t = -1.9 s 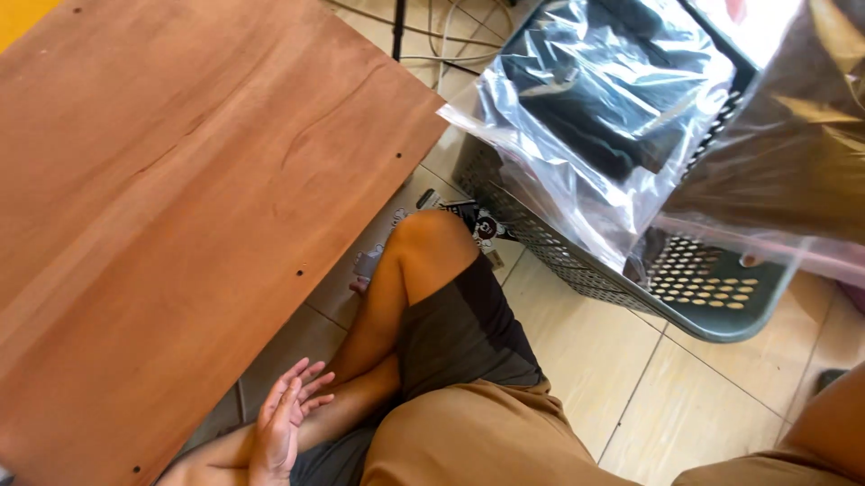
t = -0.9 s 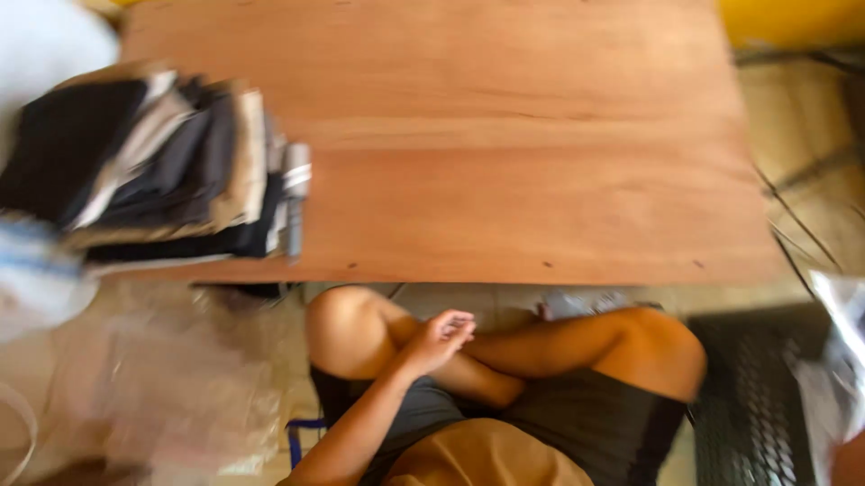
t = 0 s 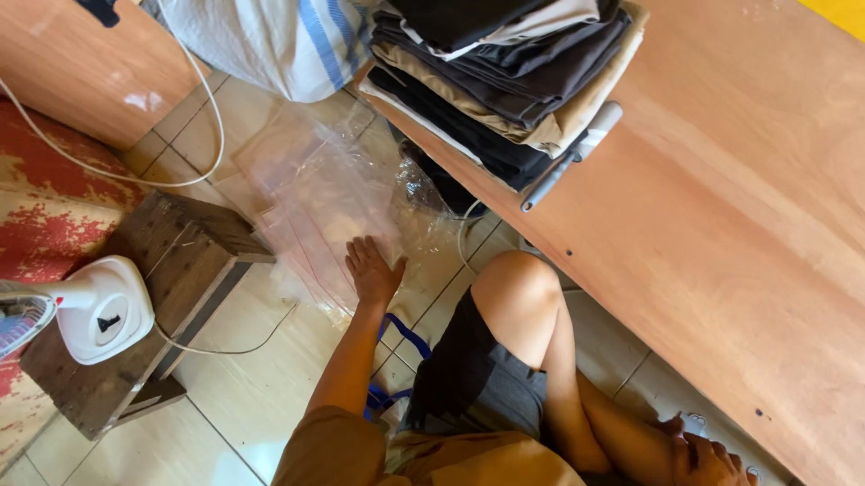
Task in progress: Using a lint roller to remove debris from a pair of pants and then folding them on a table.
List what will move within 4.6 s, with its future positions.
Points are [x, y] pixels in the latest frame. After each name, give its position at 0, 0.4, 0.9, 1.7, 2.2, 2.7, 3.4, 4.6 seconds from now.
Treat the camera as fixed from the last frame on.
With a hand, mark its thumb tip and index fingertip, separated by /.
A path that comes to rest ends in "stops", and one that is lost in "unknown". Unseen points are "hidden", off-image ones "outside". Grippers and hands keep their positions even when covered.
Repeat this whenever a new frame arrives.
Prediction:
black pants with leather patch: [457, 18] [457, 18] outside [740, 97] [770, 394] [721, 288] stops
lint roller with gray handle: [577, 151] [577, 151] [577, 151] [577, 151] [577, 151] [577, 151] [574, 147] outside
left hand: [405, 256]/[366, 235] [419, 185]/[375, 156] outside outside outside [697, 415]/[736, 404] [532, 204]/[524, 184] [657, 311]/[660, 262]
right hand: [678, 439]/[691, 436] [674, 437]/[685, 431] [670, 435]/[677, 428] [666, 417]/[659, 391] [819, 389]/[744, 343] outside/[808, 373] [792, 417]/[853, 425] [778, 376]/[813, 353]

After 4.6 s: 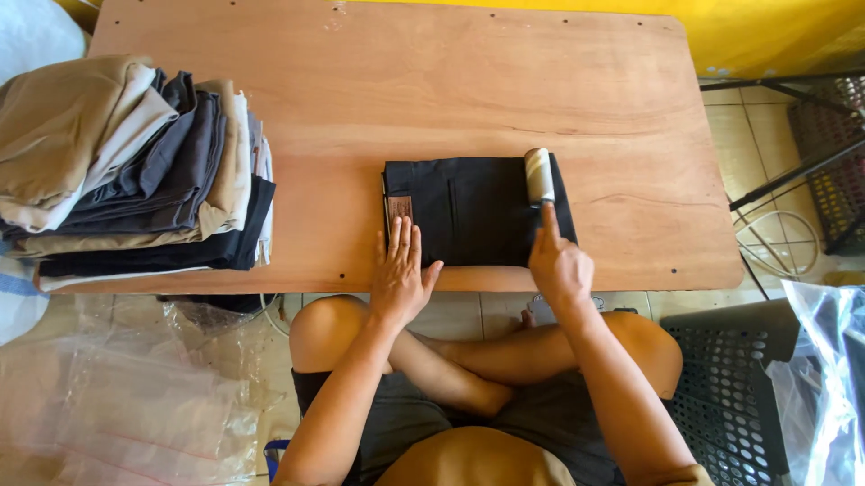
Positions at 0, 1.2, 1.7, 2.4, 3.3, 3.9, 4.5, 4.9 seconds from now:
lint roller with gray handle: [541, 188] [589, 162] [590, 159] [591, 162] [599, 167] [557, 189] [492, 231] [486, 248]
left hand: [442, 264]/[417, 230] [464, 201]/[454, 206] [468, 196]/[451, 147] [448, 194]/[442, 165] [409, 180]/[380, 151] [405, 223]/[393, 197] stops
right hand: [536, 243]/[539, 214] [568, 209]/[560, 216] [566, 212]/[556, 215] [567, 212]/[560, 215] [575, 215]/[577, 204] [557, 223]/[563, 206] [522, 279]/[522, 257] [523, 288]/[524, 268]

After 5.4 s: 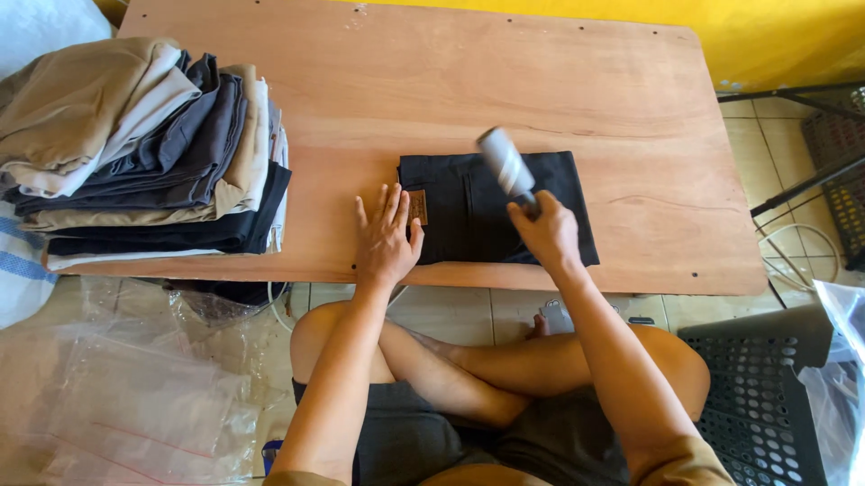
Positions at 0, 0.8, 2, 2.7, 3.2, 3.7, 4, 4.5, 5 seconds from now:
black pants with leather patch: [489, 209] [489, 209] [489, 209] [489, 209] [489, 209] [500, 187] [595, 178] [601, 204] [501, 225]
lint roller with gray handle: [510, 171] [469, 170] [504, 245] [565, 220] [392, 250] [652, 150] [822, 191] outside [621, 216]
left hand: [418, 219]/[407, 193] [418, 217]/[407, 191] [417, 218]/[407, 192] [406, 212]/[397, 184] [385, 217]/[390, 187] [420, 217]/[395, 199] [415, 217]/[395, 206] [391, 211]/[383, 206] [354, 207]/[341, 195]
right hand: [508, 209]/[530, 213] [486, 209]/[488, 195] [544, 272]/[543, 254] [559, 268]/[578, 270] [423, 267]/[433, 259] [571, 169]/[573, 195] [767, 164]/[767, 189] [826, 175]/[834, 194] [621, 255]/[627, 266]

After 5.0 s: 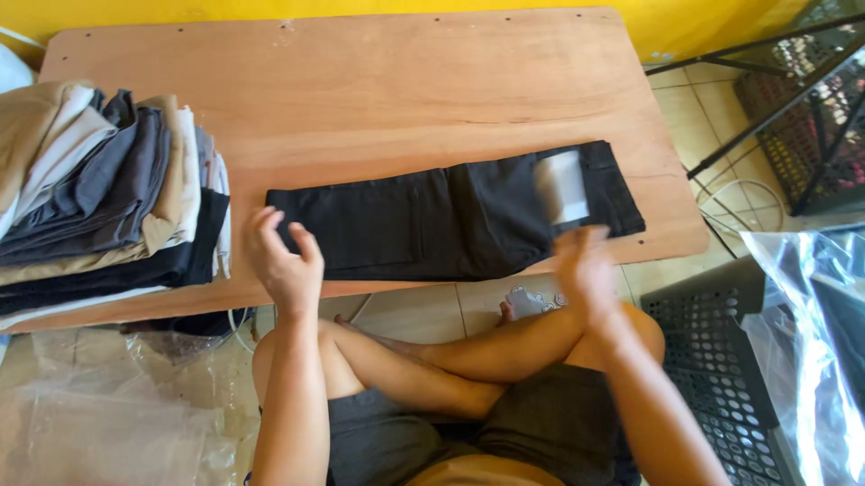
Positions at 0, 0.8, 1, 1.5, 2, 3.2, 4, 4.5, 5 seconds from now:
lint roller with gray handle: [565, 197] [504, 231] [608, 203] [596, 213] [596, 185] [380, 218] [464, 199] [522, 223] [583, 210]
left hand: [298, 223]/[282, 212] [358, 237]/[333, 216] [358, 235]/[332, 215] [358, 234]/[333, 213] [359, 234]/[335, 213] [224, 248]/[250, 217] [271, 226]/[283, 219] [319, 221]/[316, 226] [421, 270]/[404, 246]
right hand: [569, 235]/[577, 245] [538, 267]/[535, 248] [597, 245]/[603, 233] [585, 256]/[592, 239] [587, 232]/[593, 220] [391, 271]/[394, 245] [481, 240]/[485, 225] [554, 263]/[552, 240] [586, 254]/[591, 239]

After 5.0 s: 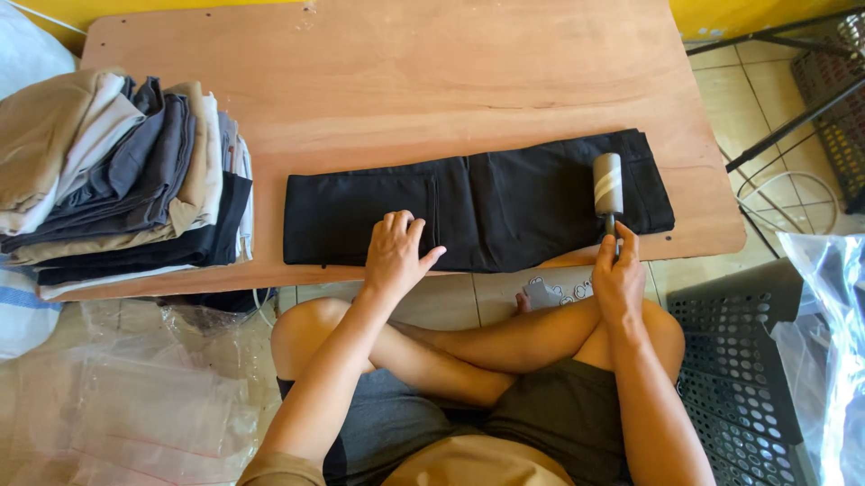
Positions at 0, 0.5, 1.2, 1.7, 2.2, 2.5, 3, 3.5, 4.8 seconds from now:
black pants with leather patch: [477, 208] [477, 208] [400, 217] [401, 217] [407, 216] [411, 211] [426, 212] [460, 212] [464, 219]
lint roller with gray handle: [608, 194] [600, 204] [374, 240] [360, 205] [337, 246] [338, 240] [366, 259] [423, 263] [597, 170]
left hand: [437, 251]/[421, 227] [407, 222]/[403, 223] [155, 193]/[154, 192] [165, 202]/[162, 197] [167, 207]/[162, 203] [176, 205]/[173, 201] [204, 200]/[200, 203] [276, 207]/[269, 209] [343, 229]/[341, 232]
right hand: [609, 241]/[615, 226] [597, 254]/[610, 233] [394, 295]/[393, 259] [374, 268]/[368, 251] [394, 264]/[381, 246] [392, 257]/[384, 246] [420, 282]/[403, 258] [476, 296]/[459, 267] [595, 214]/[612, 215]

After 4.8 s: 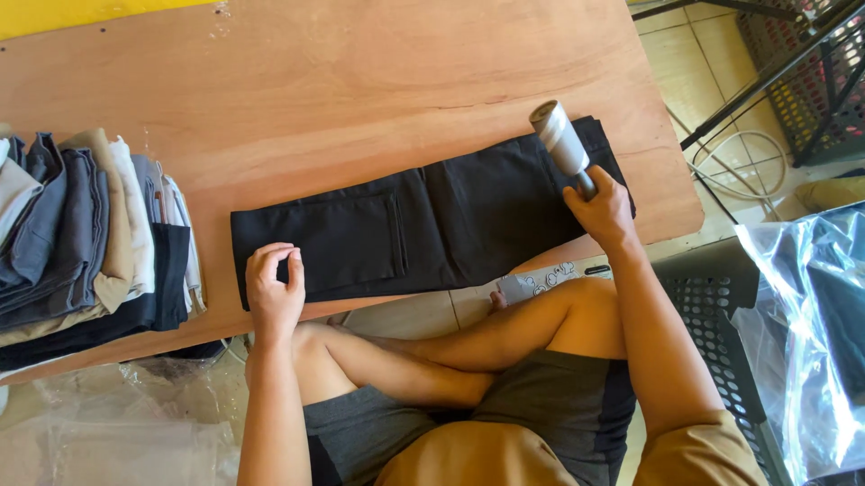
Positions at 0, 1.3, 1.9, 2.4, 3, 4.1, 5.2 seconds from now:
lint roller with gray handle: [564, 147] [589, 147] [539, 160] [521, 168] [646, 141] [376, 233] [328, 241]
left hand: [296, 251]/[295, 255] [296, 251]/[294, 255] [295, 251]/[295, 253] [295, 251]/[295, 254] [296, 251]/[296, 255] [239, 254]/[241, 252] [235, 252]/[239, 251]
right hand: [564, 194]/[583, 194] [572, 194]/[582, 189] [551, 196]/[559, 187] [553, 199]/[559, 187] [613, 185]/[612, 200] [409, 280]/[402, 254] [373, 277]/[369, 261]

